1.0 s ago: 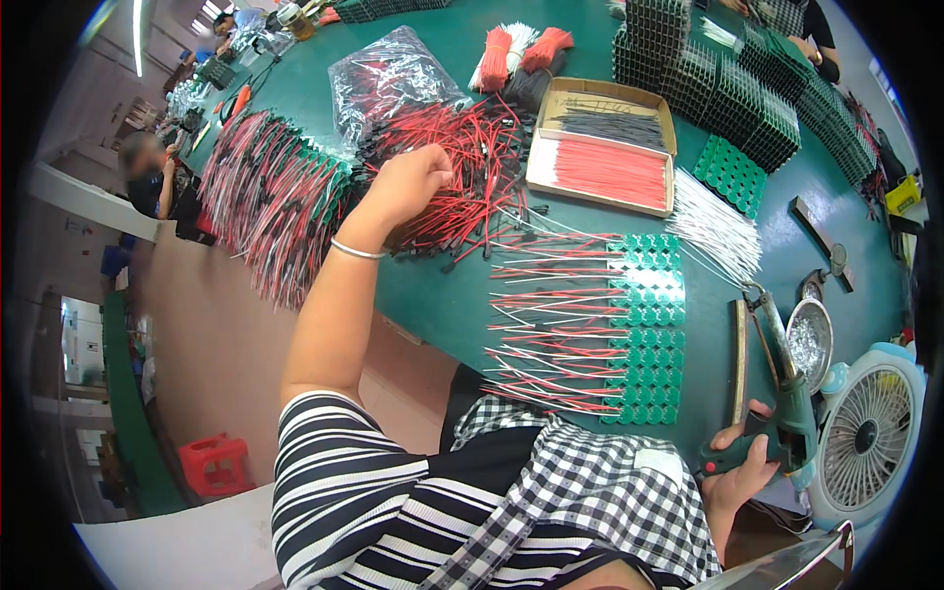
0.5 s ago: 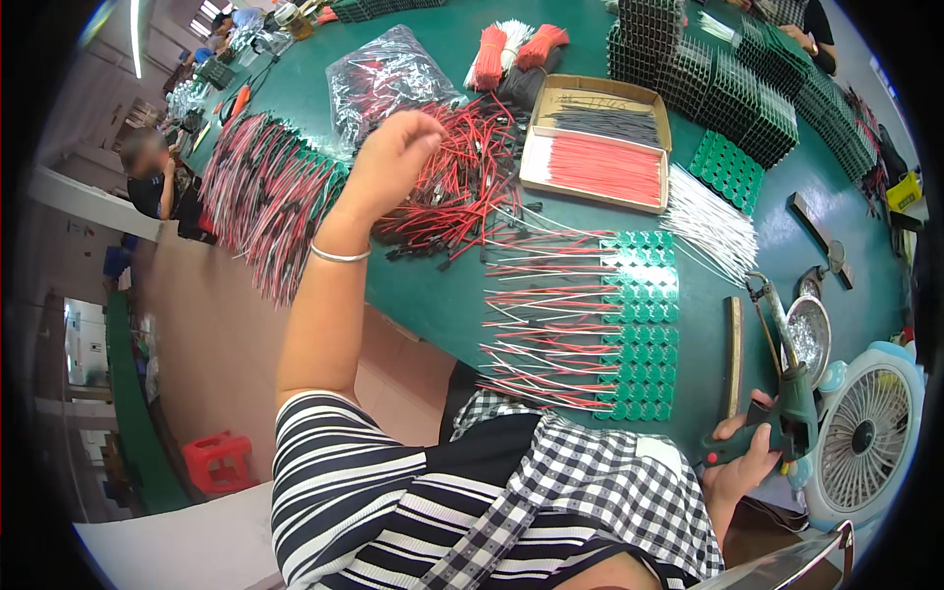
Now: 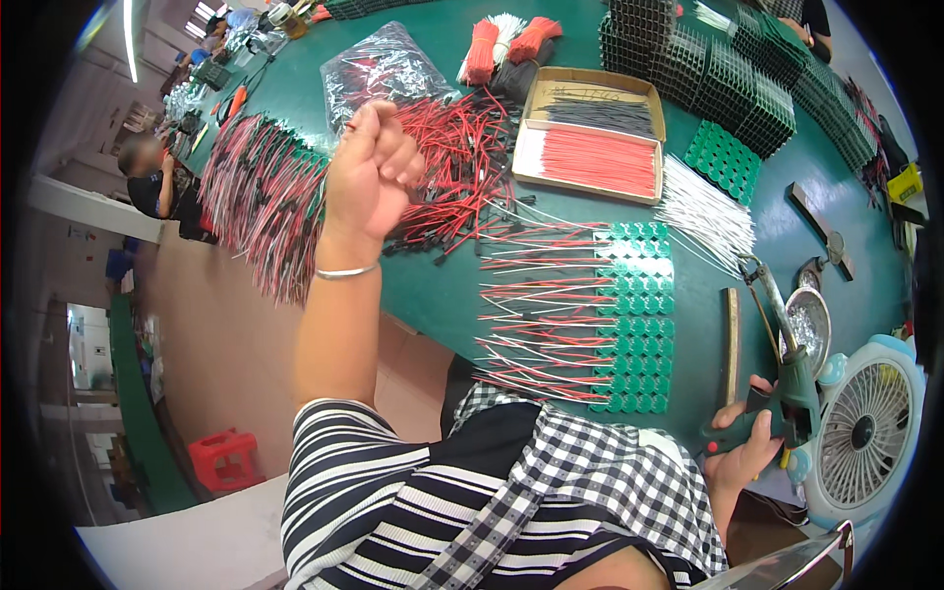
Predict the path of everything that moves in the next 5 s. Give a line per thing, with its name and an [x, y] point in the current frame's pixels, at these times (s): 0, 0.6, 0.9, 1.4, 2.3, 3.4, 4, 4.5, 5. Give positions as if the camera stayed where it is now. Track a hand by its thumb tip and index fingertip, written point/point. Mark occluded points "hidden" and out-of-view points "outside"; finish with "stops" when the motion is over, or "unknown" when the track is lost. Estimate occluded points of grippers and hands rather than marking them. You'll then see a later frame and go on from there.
green soldering gun: [795, 372] [792, 369] [783, 356] [783, 354] [812, 350] [735, 351] [719, 345] [714, 346] [711, 352]
short red and black wire lead: hidden hidden hidden [442, 170] [497, 184] [609, 277] stops
left hand: [368, 110]/[387, 110] [450, 197]/[471, 190] [440, 274]/[460, 270] [449, 177]/[450, 172] [491, 177]/[494, 169] [588, 276]/[602, 259] stops
right hand: [765, 412]/[767, 383] [764, 406]/[764, 378] [759, 397]/[757, 374] [760, 391]/[750, 370] [789, 394]/[797, 360] [724, 395]/[717, 358] [711, 384]/[708, 348] [707, 382]/[704, 350] [703, 386]/[703, 368]

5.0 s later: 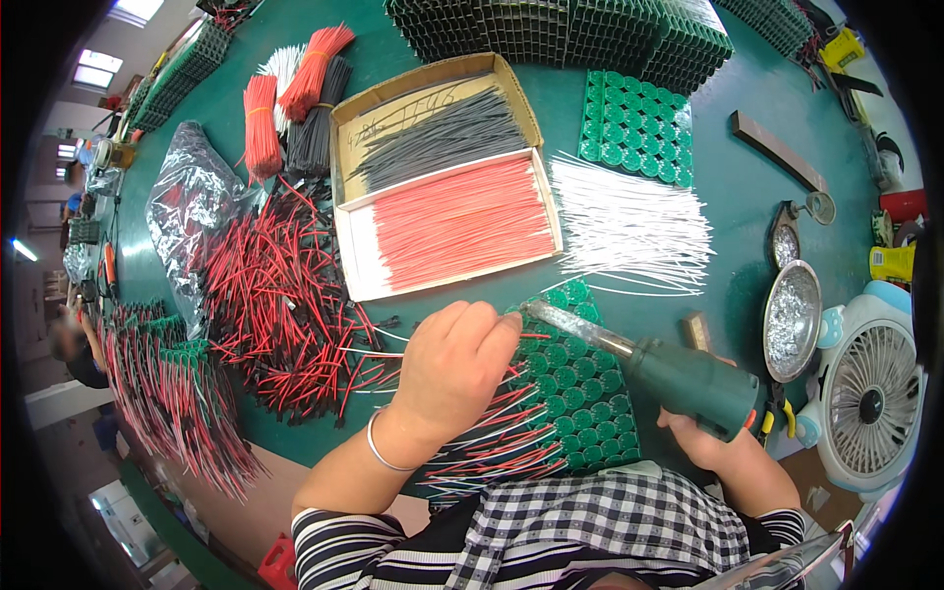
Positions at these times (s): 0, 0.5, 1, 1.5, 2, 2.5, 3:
green soldering gun: [665, 369] [695, 353] [679, 366] [663, 370] [715, 352] [705, 398] [687, 406]
left hand: [506, 339]/[510, 325] [499, 336]/[511, 323] [493, 338]/[509, 319] [491, 340]/[508, 319] [504, 334]/[516, 315] [498, 368]/[520, 341] [507, 356]/[519, 342]
right hand: [661, 415]/[660, 387] [686, 419]/[684, 348] [668, 423]/[665, 363] [660, 418]/[655, 374] [701, 414]/[703, 350] [690, 451]/[682, 395] [666, 448]/[658, 435]

